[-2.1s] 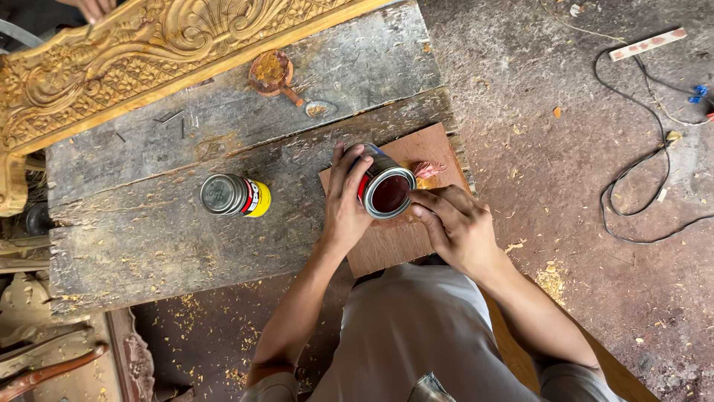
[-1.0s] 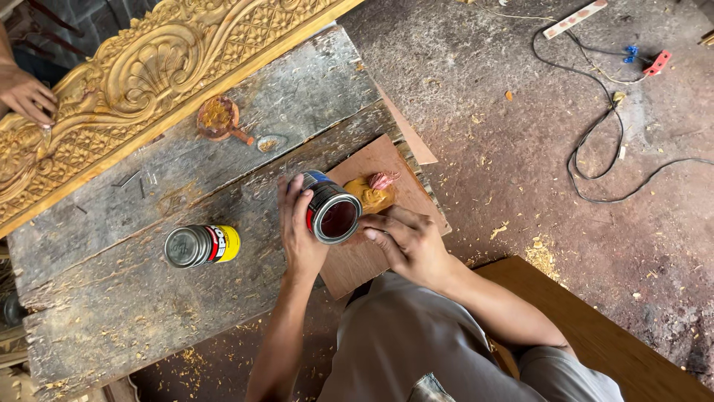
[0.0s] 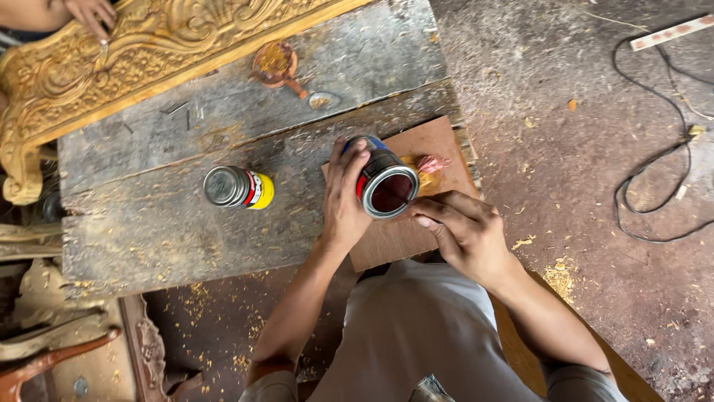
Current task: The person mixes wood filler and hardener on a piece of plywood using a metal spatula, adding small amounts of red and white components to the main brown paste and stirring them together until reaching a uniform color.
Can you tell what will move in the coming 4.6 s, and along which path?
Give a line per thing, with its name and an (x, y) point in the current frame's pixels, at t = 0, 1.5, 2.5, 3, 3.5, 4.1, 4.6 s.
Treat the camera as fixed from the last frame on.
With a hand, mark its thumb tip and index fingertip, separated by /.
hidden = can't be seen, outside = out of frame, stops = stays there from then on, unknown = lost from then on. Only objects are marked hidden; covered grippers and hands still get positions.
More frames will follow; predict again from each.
blue and black labeled can: (383, 181) (369, 175) (375, 178) (367, 173) (356, 179) (362, 175) (373, 184)
metal spatula with black handle: (411, 202) (412, 198) (421, 193) (425, 189) (404, 193) (412, 188) (424, 196)
left hand: (388, 187)/(363, 153) (381, 179)/(354, 157) (394, 185)/(347, 155) (394, 179)/(357, 156) (385, 188)/(354, 165) (393, 188)/(356, 161) (398, 195)/(366, 164)
right hand: (426, 221)/(419, 207) (429, 199)/(416, 194) (438, 214)/(442, 192) (439, 206)/(445, 188) (420, 210)/(420, 193) (426, 215)/(428, 190) (438, 216)/(438, 197)

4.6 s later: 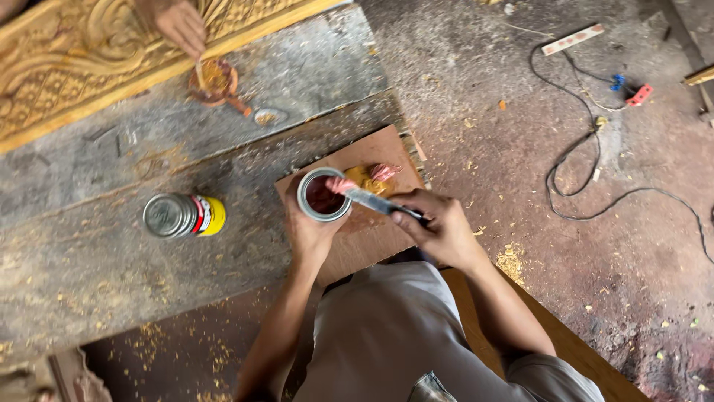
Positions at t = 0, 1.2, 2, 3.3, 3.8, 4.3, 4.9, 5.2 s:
blue and black labeled can: (324, 194) (312, 224) (308, 231) (296, 210) (306, 222) stops
metal spatula with black handle: (376, 202) (409, 156) (412, 158) (479, 148) (426, 179) (427, 164) (413, 144) (422, 177)
left hand: (351, 203)/(314, 175) (334, 232)/(294, 212) (333, 237)/(289, 216) (322, 218)/(279, 199) (330, 231)/(288, 208) (335, 232)/(294, 209) (334, 233)/(291, 209) (332, 234)/(289, 211)
right hand: (392, 220)/(390, 201) (425, 157)/(419, 153) (447, 154)/(426, 153) (498, 157)/(493, 151) (444, 179)/(438, 173) (448, 164)/(440, 165) (434, 145)/(427, 139) (440, 178)/(435, 176)

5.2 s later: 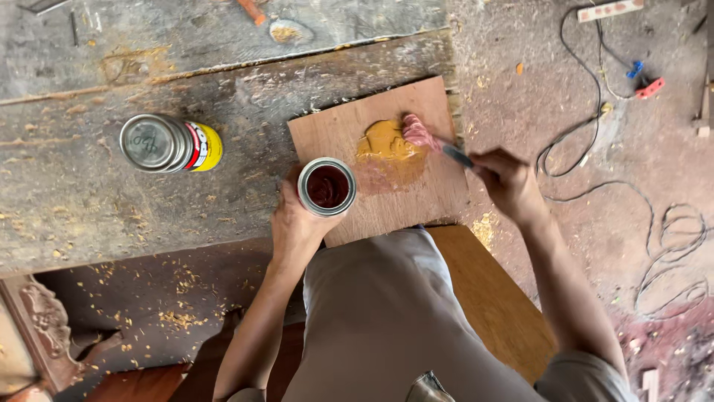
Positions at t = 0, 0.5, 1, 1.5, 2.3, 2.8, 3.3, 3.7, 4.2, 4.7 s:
blue and black labeled can: (327, 186) (330, 190) (334, 190) (333, 188) (330, 188) (330, 190) (331, 188) (341, 199) (340, 205) (345, 210)
metal spatula with black handle: (456, 155) (440, 158) (456, 132) (449, 158) (438, 139) (452, 153) (462, 141) (473, 166) (363, 200) (369, 217)
left hand: (349, 203)/(301, 167) (352, 204)/(303, 171) (351, 208)/(307, 174) (354, 204)/(304, 174) (352, 205)/(303, 170) (353, 205)/(304, 171) (354, 206)/(305, 169) (354, 207)/(313, 170) (341, 204)/(322, 178) (337, 208)/(328, 183)
right hand: (477, 161)/(473, 157) (478, 176)/(465, 169) (473, 137)/(467, 133) (468, 162)/(461, 155) (464, 141)/(455, 135) (476, 158)/(468, 150) (482, 151)/(473, 152) (498, 181)/(490, 170) (398, 230)/(369, 202) (399, 244)/(377, 221)

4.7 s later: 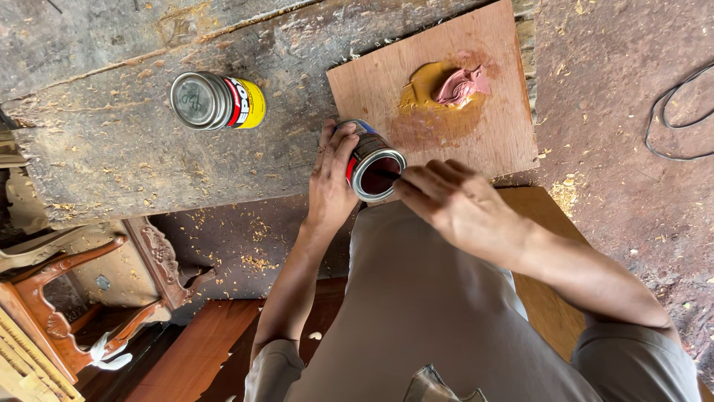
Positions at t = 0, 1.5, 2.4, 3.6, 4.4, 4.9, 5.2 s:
blue and black labeled can: (373, 166) (366, 160) (298, 172) (319, 157) (377, 155) (402, 151) (319, 169)
metal spatula with black handle: (390, 175) (403, 175) (414, 152) (502, 78) (568, 56) (564, 128) (382, 150)
left hand: (367, 164)/(353, 137) (367, 159)/(344, 134) (379, 157)/(326, 127) (372, 162)/(318, 128) (377, 164)/(338, 120) (404, 153)/(370, 107) (368, 154)/(321, 114)
right hand: (424, 207)/(398, 181) (426, 176)/(416, 168) (440, 170)/(437, 153) (548, 85)/(528, 83) (583, 88)/(583, 64) (587, 158)/(589, 141) (426, 170)/(406, 157)

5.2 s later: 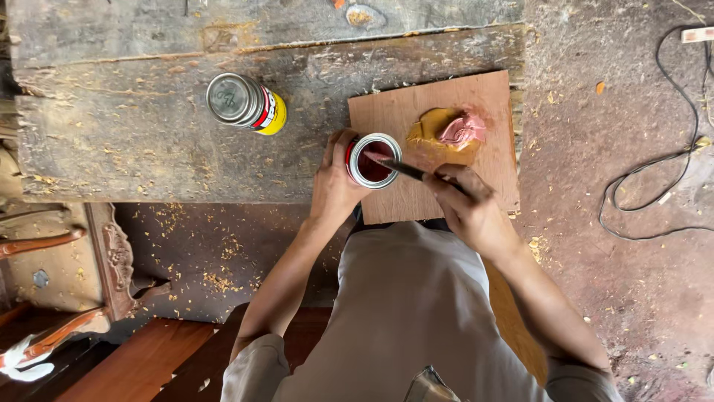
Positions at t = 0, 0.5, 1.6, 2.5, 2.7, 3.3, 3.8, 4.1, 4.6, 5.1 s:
blue and black labeled can: (373, 160) (377, 158) (247, 159) stops
yellow labeled epoxy can: (248, 105) (248, 105) (248, 105) (248, 105) (264, 115) (286, 137) (282, 126) (282, 126) (282, 126) (393, 130)
metal spatula with black handle: (407, 170) (449, 185) (588, 135) (600, 152) (598, 145) (587, 142) (571, 133) (593, 138) (581, 133) (552, 163)
round metal lid with handwritten mark: (230, 97) (230, 97) (239, 101) (242, 151) (238, 153) (225, 158) hidden hidden hidden hidden
plain round metal lid: hidden hidden hidden (256, 102) (267, 99) (293, 116) (244, 152) (235, 154) (224, 158) (224, 158)
left hand: (387, 177)/(354, 132) (391, 172)/(355, 131) (269, 113)/(229, 76) (277, 146)/(208, 112) (291, 118)/(249, 71) (314, 141)/(286, 89) (270, 172)/(235, 122) (264, 176)/(222, 123) (324, 142)/(247, 122) (393, 152)/(362, 99)
right hand: (442, 195)/(428, 179) (484, 204)/(471, 192) (593, 168)/(591, 162) (607, 166)/(592, 173) (604, 163)/(597, 169) (587, 166)/(584, 165) (574, 158)/(570, 152) (591, 164)/(588, 160) (576, 170)/(582, 165) (581, 192)/(591, 187)

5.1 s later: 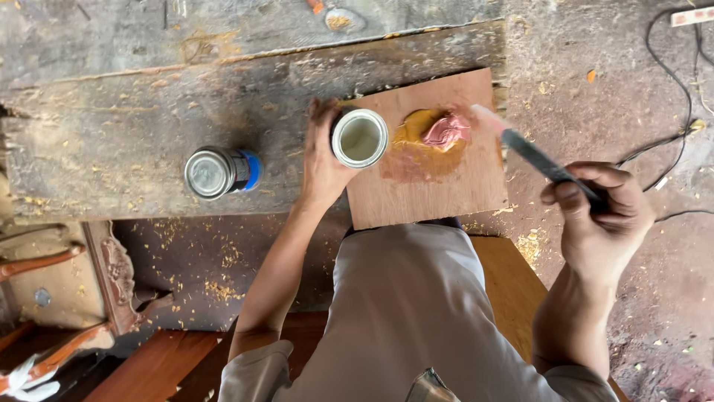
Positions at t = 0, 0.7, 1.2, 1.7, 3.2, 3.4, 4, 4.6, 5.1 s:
yellow labeled epoxy can: (358, 137) (378, 135) (380, 139) (379, 140) (379, 141) (381, 138) (367, 137) (353, 135) (348, 132)
metal spatula with black handle: (533, 154) (391, 139) (394, 147) (382, 153) (394, 160) (394, 161) (401, 158) (395, 154) (402, 151)
left hand: (374, 153)/(333, 104) (378, 160)/(361, 110) (374, 161)/(363, 116) (368, 162)/(361, 114) (368, 161)/(361, 118) (367, 158)/(357, 115) (379, 149)/(340, 103) (375, 148)/(332, 103) (374, 146)/(331, 102)
right hand: (565, 183)/(576, 177) (403, 167)/(401, 148) (408, 172)/(402, 157) (396, 182)/(391, 165) (418, 163)/(409, 160) (413, 170)/(409, 156) (417, 179)/(424, 165) (408, 173)/(414, 154) (409, 177)/(421, 153)

